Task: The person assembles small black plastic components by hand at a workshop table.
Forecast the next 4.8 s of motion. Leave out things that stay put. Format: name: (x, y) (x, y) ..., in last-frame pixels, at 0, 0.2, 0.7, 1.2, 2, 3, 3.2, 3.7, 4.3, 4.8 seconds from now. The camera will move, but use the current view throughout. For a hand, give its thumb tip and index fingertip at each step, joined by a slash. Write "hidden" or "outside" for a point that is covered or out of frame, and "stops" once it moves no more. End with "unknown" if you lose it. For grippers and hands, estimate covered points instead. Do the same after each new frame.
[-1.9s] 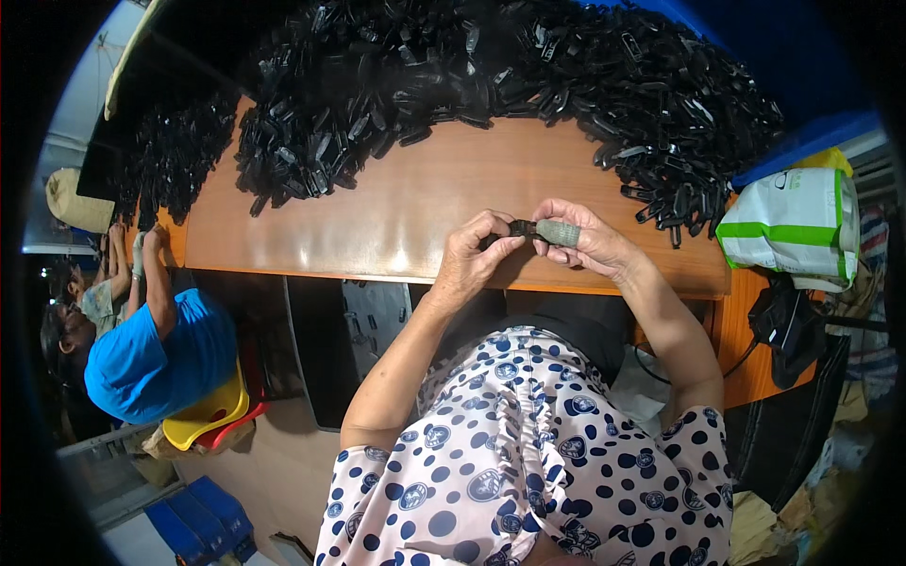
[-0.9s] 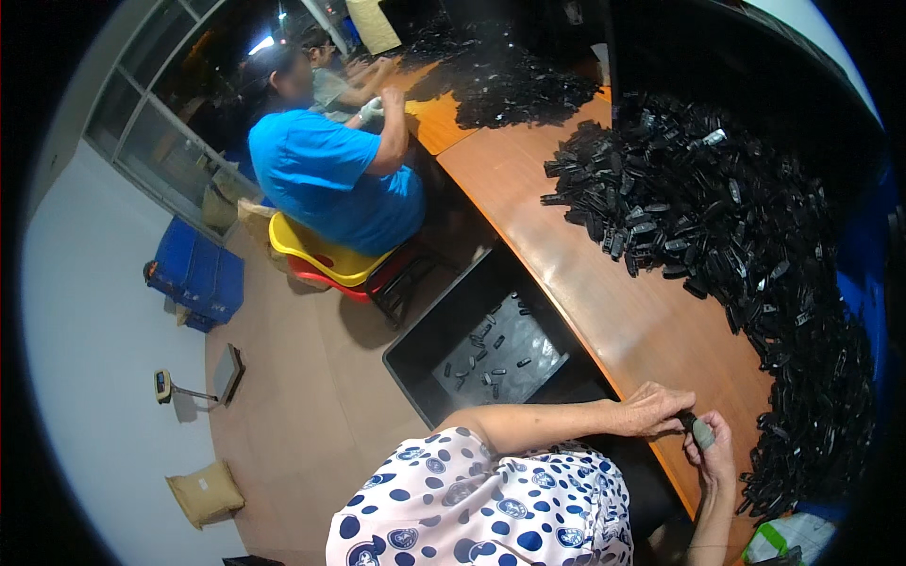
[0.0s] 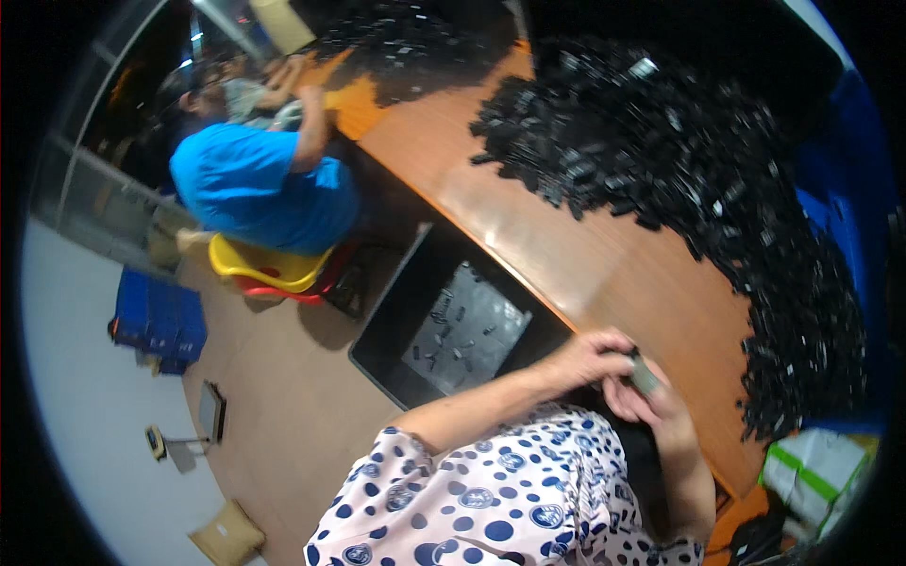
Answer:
black plastic buckle body: (631, 352) (585, 290) (568, 294) hidden hidden hidden hidden hidden hidden hidden
black plastic oblong loop: (636, 357) (588, 295) (571, 299) hidden hidden hidden hidden hidden hidden hidden
black plastic buckle body: hidden hidden hidden hidden (641, 261) (651, 371) (650, 376) (629, 402) (650, 369) hidden
black plastic oblong loop: hidden hidden hidden hidden (734, 293) (665, 381) (664, 384) (635, 407) (653, 376) hidden
left hand: (629, 365)/(631, 357) (586, 301)/(599, 295) (571, 299)/(582, 298) (571, 230)/(578, 203) (638, 267)/(640, 241) (644, 379)/(655, 368) (644, 386)/(655, 371) (617, 409)/(630, 397) (652, 382)/(663, 367) (637, 240)/(616, 228)
right hand: (641, 363)/(614, 373) (592, 299)/(576, 310) (578, 307)/(562, 318) (725, 296)/(735, 278) (736, 301)/(727, 309) (681, 385)/(677, 373) (678, 390)/(673, 378) (641, 408)/(642, 404) (658, 386)/(632, 369) (718, 291)/(722, 269)

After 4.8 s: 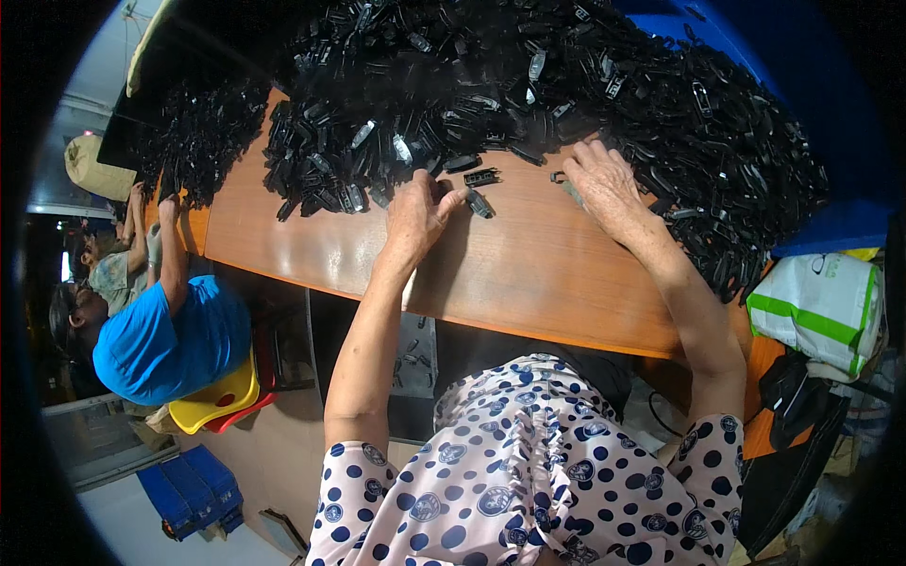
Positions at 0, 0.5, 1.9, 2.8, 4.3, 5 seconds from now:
black plastic buckle body: (437, 190) (478, 245) (525, 294) hidden hidden hidden
black plastic oblong loop: (559, 177) (508, 252) (533, 298) hidden hidden hidden
black plastic buckle body: (480, 205) (480, 205) (480, 205) (475, 206) (548, 314) (510, 328)
black plastic oblong loop: hidden hidden hidden hidden (566, 321) (520, 336)
left hand: (458, 189)/(433, 189) (482, 262)/(478, 242) (534, 305)/(543, 287) (460, 209)/(468, 191) (544, 323)/(549, 304) (511, 343)/(520, 319)
right hand: (583, 179)/(573, 156) (525, 250)/(523, 243) (545, 303)/(507, 295) (608, 182)/(598, 156) (574, 329)/(570, 307) (541, 373)/(493, 330)

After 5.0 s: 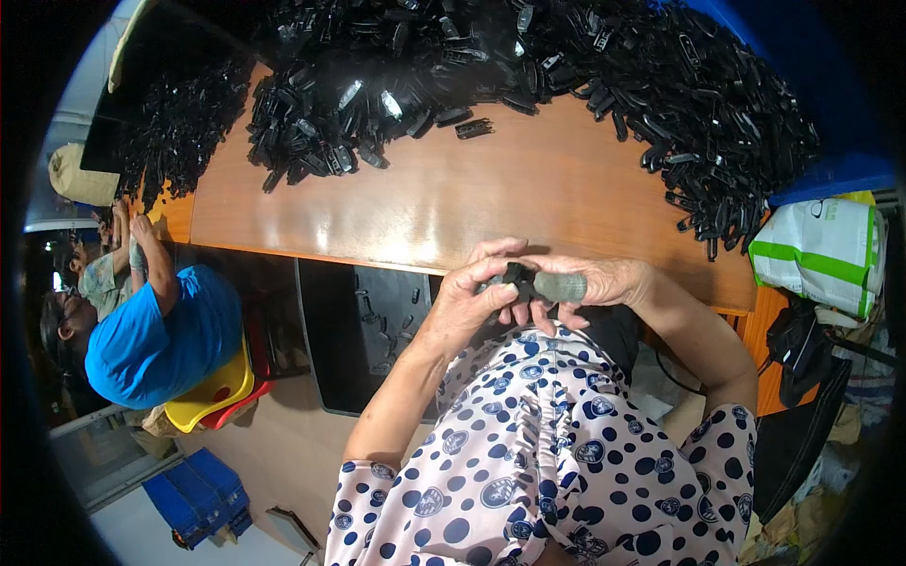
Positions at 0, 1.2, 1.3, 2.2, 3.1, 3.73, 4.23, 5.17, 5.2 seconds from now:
black plastic buckle body: (473, 129) (473, 129) (472, 128) (533, 211) (526, 192) hidden hidden hidden hidden
black plastic buckle body: (453, 116) (453, 116) (453, 116) (453, 116) (453, 116) (458, 111) (512, 156) (566, 232) (566, 230)
black plastic oblong loop: hidden hidden hidden (561, 144) (561, 144) (557, 139) (571, 162) (578, 232) (578, 231)
left hand: (518, 289)/(525, 265) (459, 153)/(454, 134) (469, 140)/(463, 123) (532, 225)/(533, 201) (528, 216)/(532, 200) (447, 130)/(452, 115) (506, 160)/(510, 144) (567, 244)/(567, 224) (568, 246)/(568, 226)
right hand: (552, 319)/(496, 280) (620, 134)/(606, 122) (619, 135)/(600, 120) (571, 209)/(570, 191) (555, 196)/(505, 209) (577, 147)/(575, 129) (581, 168)/(570, 161) (585, 238)/(584, 229) (585, 238)/(584, 230)

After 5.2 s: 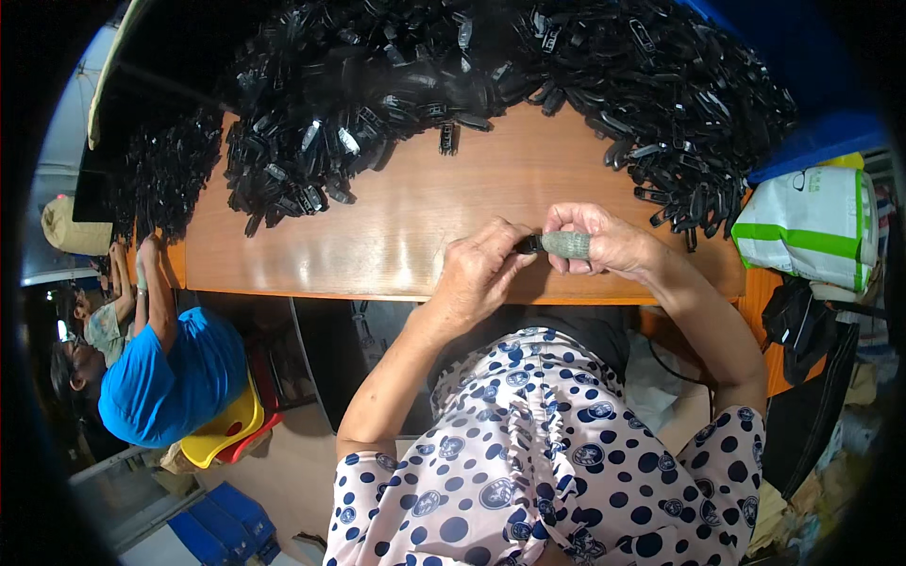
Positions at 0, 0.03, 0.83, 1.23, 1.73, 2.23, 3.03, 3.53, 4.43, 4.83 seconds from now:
black plastic buckle body: (527, 245) (527, 243) (505, 194) (506, 198) (453, 170) hidden hidden hidden hidden hidden
black plastic oblong loop: (539, 243) (540, 242) (513, 199) (512, 202) hidden hidden hidden hidden hidden hidden
black plastic buckle body: (449, 137) (449, 137) (449, 137) (449, 137) (449, 137) (452, 133) (517, 217) (514, 241) (331, 338) hidden
black plastic oblong loop: hidden hidden hidden hidden hidden hidden (540, 214) (525, 240) (340, 340) hidden
black plastic oblong loop: hidden hidden hidden hidden hidden hidden (533, 142) (533, 142) (533, 142) (512, 155)
left hand: (530, 256)/(528, 237) (532, 257)/(530, 238) (507, 211)/(503, 194) (509, 215)/(516, 195) (474, 173)/(475, 177) (456, 142)/(439, 133) (518, 234)/(513, 215) (510, 252)/(511, 230) (348, 347)/(343, 332) (389, 205)/(398, 176)
right hand: (548, 248)/(548, 238) (548, 248)/(548, 238) (521, 192)/(494, 190) (509, 214)/(488, 198) (530, 213)/(521, 192) (612, 152)/(608, 145) (565, 213)/(548, 203) (542, 243)/(535, 231) (350, 347)/(357, 343) (536, 154)/(537, 136)

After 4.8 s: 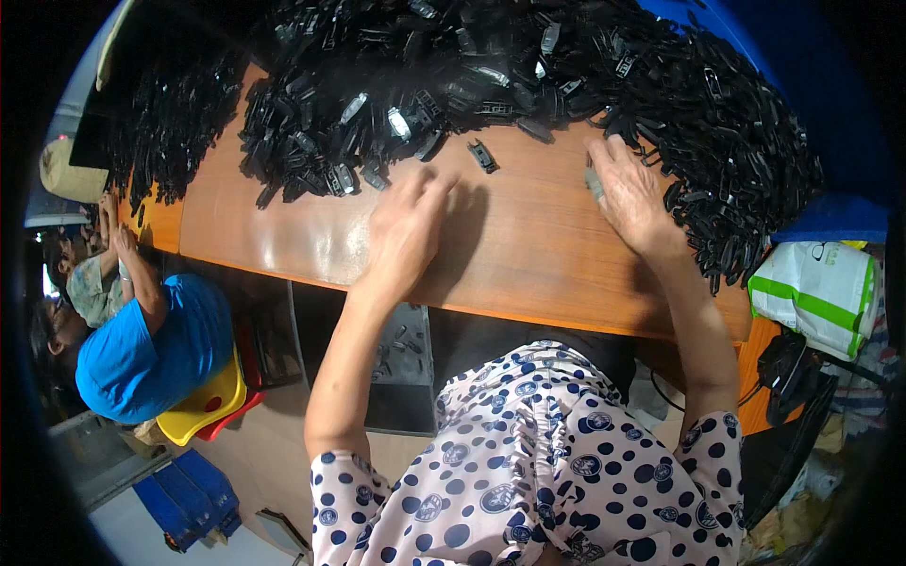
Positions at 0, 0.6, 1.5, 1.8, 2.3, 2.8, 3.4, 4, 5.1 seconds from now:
black plastic buckle body: (483, 156) (480, 201) (525, 260) (535, 283) (574, 246) (543, 182) hidden hidden hidden
black plastic oblong loop: (573, 178) (539, 195) (545, 261) (549, 284) (585, 257) hidden hidden hidden hidden
black plastic buckle body: (534, 129) (534, 129) (534, 129) (534, 129) (534, 129) (534, 129) (519, 140) (590, 255) (597, 228)
black plastic oblong loop: (642, 180) (642, 180) (642, 180) (642, 180) (642, 180) (629, 185) (613, 191) (619, 263) (606, 241)
left hand: (435, 206)/(451, 177) (490, 219)/(488, 187) (532, 277)/(527, 256) (535, 294)/(537, 274) (577, 272)/(577, 253) (545, 148)/(554, 159) (541, 145)/(531, 150) (585, 270)/(573, 263) (599, 246)/(596, 229)
right hand: (590, 179)/(593, 161) (545, 210)/(537, 191) (549, 273)/(546, 259) (562, 290)/(560, 279) (614, 261)/(560, 270) (611, 209)/(620, 179) (615, 209)/(619, 192) (626, 263)/(632, 247) (619, 240)/(563, 224)

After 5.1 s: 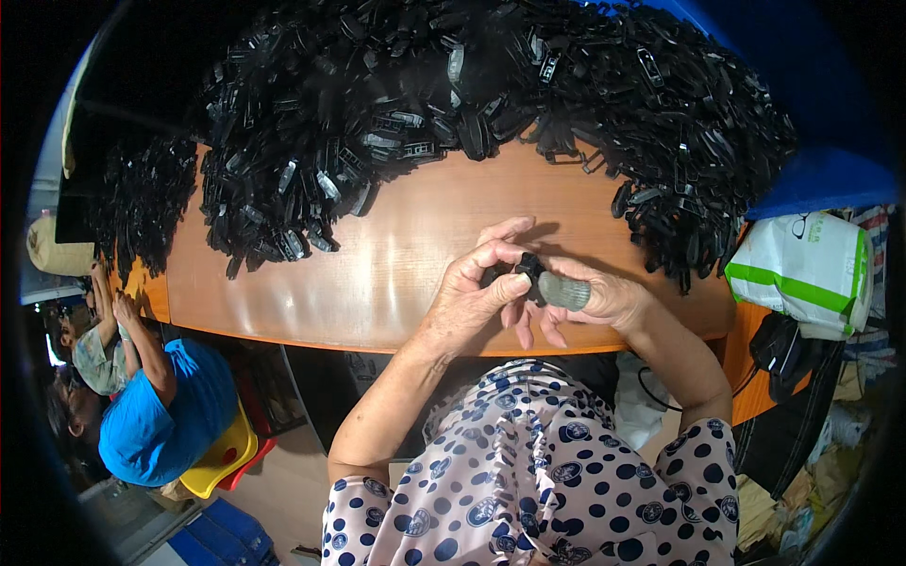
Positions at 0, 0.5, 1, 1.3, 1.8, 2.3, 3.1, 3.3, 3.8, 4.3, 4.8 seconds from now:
black plastic buckle body: (527, 265) (471, 172) hidden hidden hidden hidden hidden hidden hidden hidden hidden
black plastic buckle body: hidden hidden (482, 139) (488, 216) (524, 275) (524, 300) (467, 341) (434, 363) hidden hidden hidden
black plastic oblong loop: hidden hidden hidden (556, 213) (551, 279) (541, 306) (479, 349) (442, 367) hidden hidden hidden
left hand: (530, 284)/(530, 262) (496, 169)/(489, 158) (484, 155)/(474, 137) (495, 241)/(482, 206) (524, 297)/(514, 271) (525, 313)/(517, 295) (473, 356)/(466, 340) (444, 374)/(445, 358) (345, 361)/(332, 335) (327, 191)/(327, 182) (464, 283)/(454, 257)
right hand: (548, 276)/(494, 263) (542, 219)/(538, 178) (569, 176)/(557, 152) (566, 230)/(565, 203) (564, 290)/(571, 268) (567, 312)/(551, 292) (496, 362)/(463, 354) (443, 380)/(443, 392) (492, 292)/(485, 270) (588, 135)/(581, 126) (565, 202)/(560, 191)

